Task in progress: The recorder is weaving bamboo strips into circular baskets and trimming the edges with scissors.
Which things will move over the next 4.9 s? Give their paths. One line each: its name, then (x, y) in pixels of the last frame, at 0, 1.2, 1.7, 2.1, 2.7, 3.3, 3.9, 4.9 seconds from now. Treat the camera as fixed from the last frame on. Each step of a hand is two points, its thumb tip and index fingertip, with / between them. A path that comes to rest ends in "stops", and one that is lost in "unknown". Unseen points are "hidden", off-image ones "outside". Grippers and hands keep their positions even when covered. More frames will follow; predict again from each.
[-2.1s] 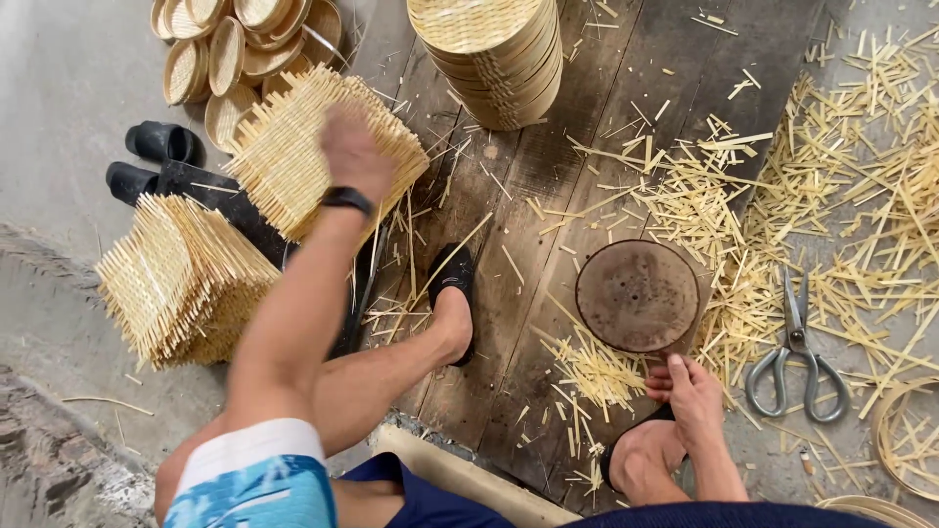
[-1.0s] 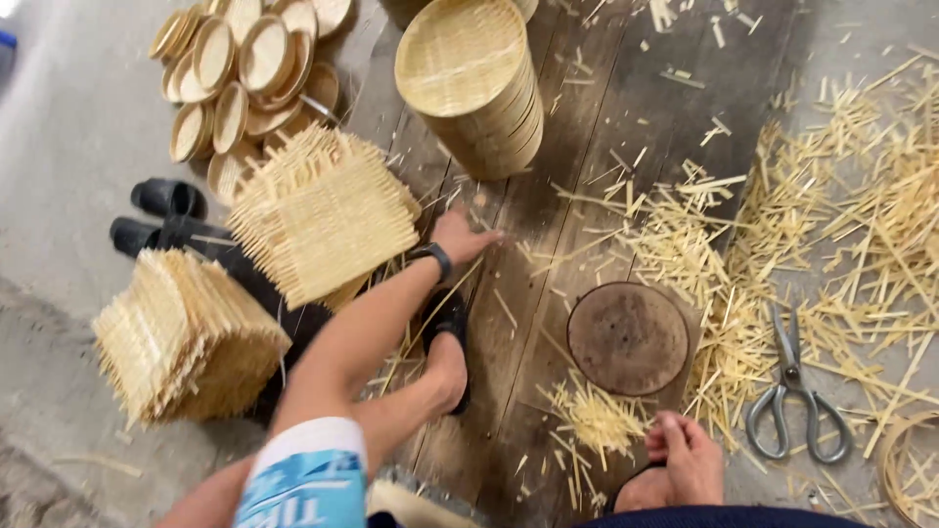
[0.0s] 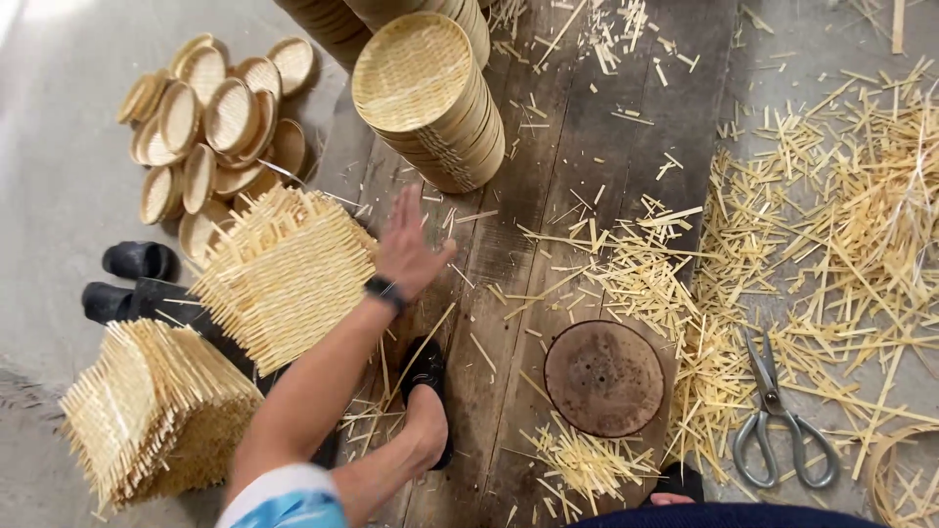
woven bamboo mat: (286, 286) (601, 385) (599, 375) (602, 374) (586, 374) (597, 398) stops
thin bamboo hoop: (905, 478) (905, 478) (905, 478) (905, 478) (888, 493) (789, 451) outside (639, 399)
left hand: (452, 245)/(408, 182) (598, 451)/(614, 438) (540, 367)/(534, 360) (582, 431)/(558, 439) (575, 433)/(566, 429) (654, 386)/(679, 384) (614, 381)/(618, 466) (569, 336)/(553, 361)
right hand: (658, 494)/(659, 491) (671, 406)/(651, 394) (643, 400)/(652, 396) (648, 398)/(658, 395) (796, 438)/(820, 447) (726, 506)/(732, 509) (648, 479)/(609, 444) (717, 393)/(717, 440)

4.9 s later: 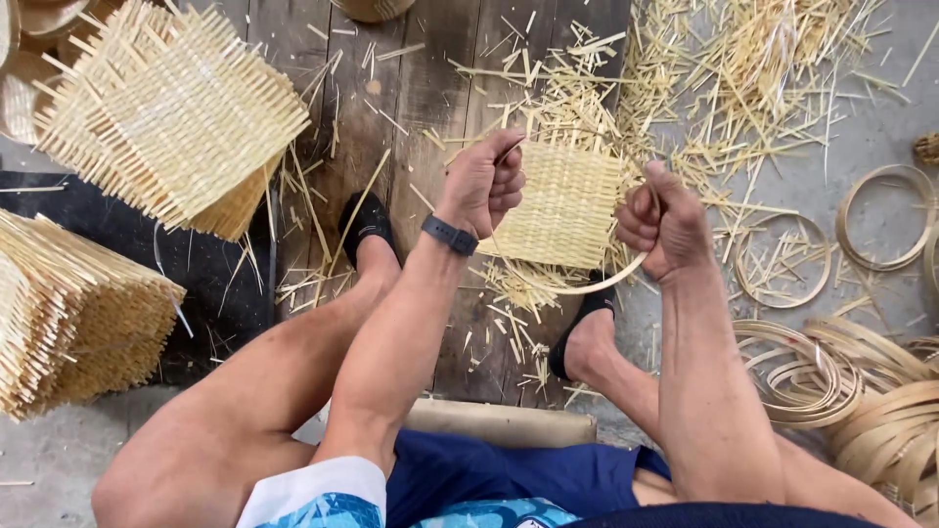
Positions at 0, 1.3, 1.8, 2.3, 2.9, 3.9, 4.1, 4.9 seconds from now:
woven bamboo mat: (558, 202) (558, 202) (558, 202) (558, 202) (562, 192) (537, 210) (533, 208) (573, 179)
thin bamboo hoop: (572, 213) (545, 213) (544, 205) (540, 216) (554, 194) (546, 198) (540, 197) (581, 218)
left hand: (516, 129)/(503, 160) (482, 198)/(479, 194) (488, 188)/(482, 188) (479, 202)/(475, 199) (548, 161)/(543, 157) (544, 162)/(535, 175) (541, 150)/(526, 169) (539, 250)/(553, 255)
right hand: (657, 162)/(656, 206) (592, 222)/(597, 217) (593, 216)/(602, 213) (588, 223)/(596, 224) (503, 247)/(510, 207) (575, 176)/(575, 194) (567, 170)/(563, 196) (696, 264)/(702, 261)

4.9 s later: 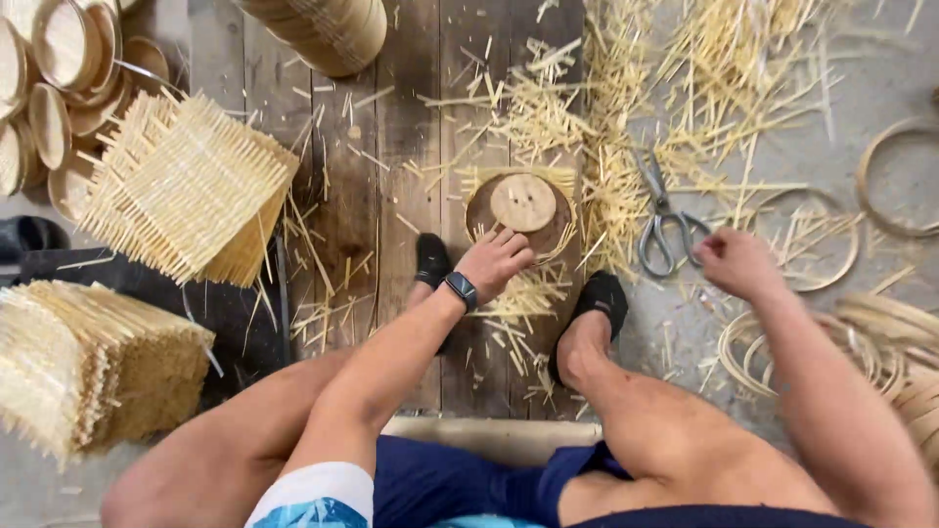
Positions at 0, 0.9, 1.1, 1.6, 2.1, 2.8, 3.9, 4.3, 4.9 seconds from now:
round wooden mold: (519, 213) (538, 229) (533, 215) (537, 224) (538, 229) (539, 223) (535, 227) (536, 225) (526, 219)
woven bamboo mat: (519, 179) (575, 224) (530, 175) (532, 184) (536, 186) (541, 181) hidden hidden hidden
thin bamboo hoop: (519, 217) (534, 229) (531, 214) (535, 224) (536, 229) (538, 223) (533, 227) (535, 225) (525, 219)
large metal scissors: (663, 217) (647, 233) (588, 249) (598, 227) (604, 221) (618, 218) (608, 216) (609, 202) (611, 218)
left hand: (515, 252)/(527, 256) (540, 272)/(559, 198) (559, 249)/(533, 183) (561, 258)/(544, 193) (545, 272)/(556, 207) (540, 268)/(562, 208) (536, 265)/(546, 204) (546, 258)/(546, 198) (547, 250)/(524, 182)
right hand: (697, 250)/(707, 246) (608, 266)/(618, 269) (570, 265)/(578, 289) (598, 263)/(633, 247) (613, 250)/(638, 243) (628, 247)/(646, 238) (626, 245)/(644, 242) (610, 238)/(636, 229) (629, 248)/(642, 253)

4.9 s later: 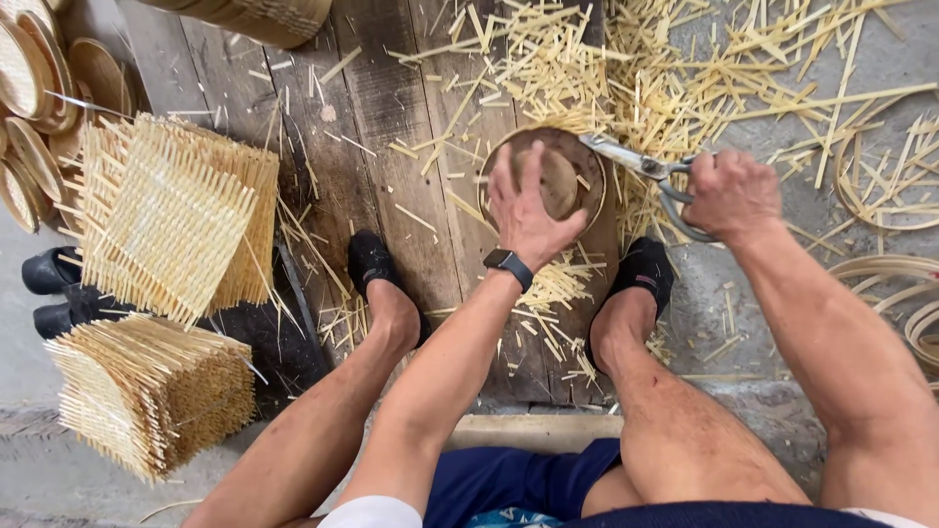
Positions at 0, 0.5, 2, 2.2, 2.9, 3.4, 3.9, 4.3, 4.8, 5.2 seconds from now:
round wooden mold: (546, 185) (546, 182) (567, 195) (568, 197) (573, 200) (566, 194) (608, 165) (749, 150) (738, 182) (741, 177)
woven bamboo mat: hidden hidden hidden hidden hidden hidden (589, 149) (549, 161) (539, 131) outside
thin bamboo hoop: (544, 185) (545, 182) (566, 191) (567, 193) (572, 200) (564, 195) (597, 152) (549, 161) (539, 131) outside
large metal scissors: (656, 172) (648, 164) (711, 134) stops
left hand: (578, 216)/(535, 141) (583, 209)/(538, 138) (589, 130)/(570, 125) (581, 124)/(571, 128) (514, 200)/(514, 197) (518, 221)/(525, 219) (574, 174)/(567, 137) (490, 126)/(495, 165) (536, 214)/(549, 179) outside
right hand: (694, 182)/(712, 186) (688, 180)/(707, 177) (622, 179)/(628, 178) (624, 185)/(632, 187) (633, 217)/(631, 213) (614, 227)/(615, 225) (585, 199)/(627, 151) (760, 173)/(776, 139) (713, 195)/(777, 148) (716, 189)/(792, 142)

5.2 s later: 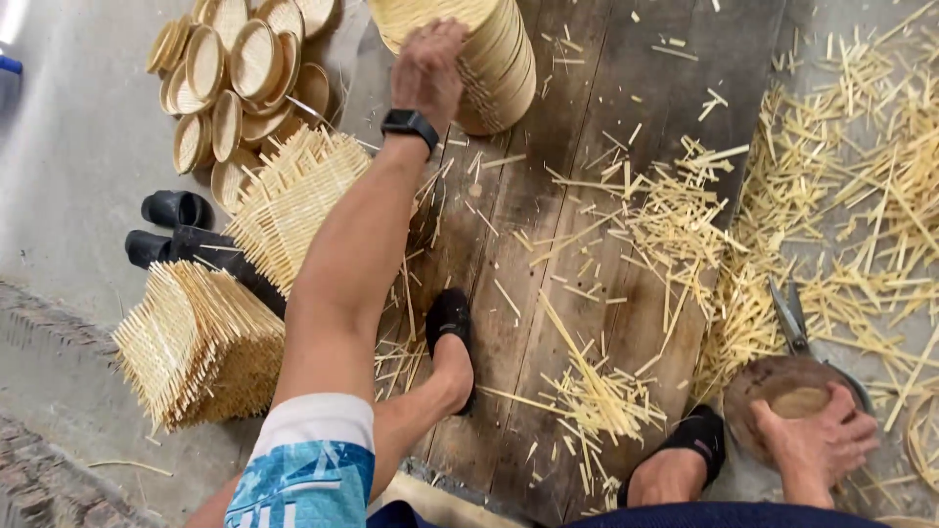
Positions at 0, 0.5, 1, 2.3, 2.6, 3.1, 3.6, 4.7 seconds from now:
round wooden mold: (785, 406) (783, 411) (779, 385) hidden hidden hidden hidden hidden
woven bamboo mat: (291, 208) (291, 208) (291, 208) (631, 323) stops
thin bamboo hoop: outside outside outside outside outside outside outside (643, 463)
left hand: (438, 43)/(463, 25) (435, 59)/(451, 47) (591, 252)/(586, 207) (626, 412)/(643, 364) (569, 313)/(561, 303) (560, 299)/(527, 267) (676, 326)/(677, 306) (642, 285)/(639, 360)
right hand: (760, 406)/(835, 397) (758, 416)/(832, 406) (776, 392)/(846, 384) (676, 349)/(683, 338) (671, 344)/(683, 332) (894, 437)/(923, 443) (843, 416)/(842, 416) (672, 362)/(672, 371)

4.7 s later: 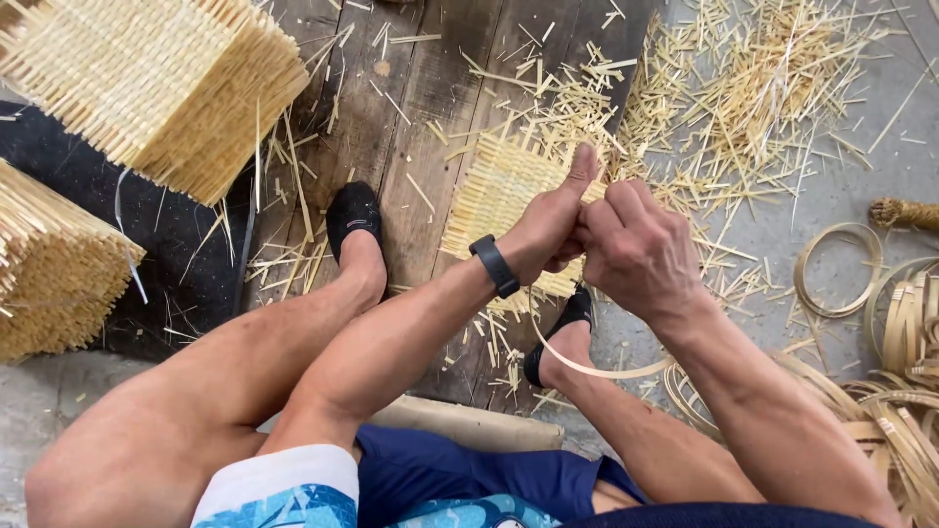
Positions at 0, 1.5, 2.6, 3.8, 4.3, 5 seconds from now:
woven bamboo mat: (511, 202) (511, 202) (511, 202) (568, 215) (535, 234) (522, 233)
thin bamboo hoop: (605, 296) (558, 201) (526, 219) (545, 223) (535, 230) (521, 230)
left hand: (580, 145)/(566, 224) (510, 142)/(507, 163) (474, 202)/(472, 191) (556, 172)/(555, 166) (548, 172)/(548, 173) (555, 152)/(530, 165)
right hand: (598, 220)/(602, 226) (643, 195)/(620, 214) (580, 228)/(588, 225) (502, 255)/(509, 216) (563, 187)/(567, 171) (578, 169)/(568, 194)

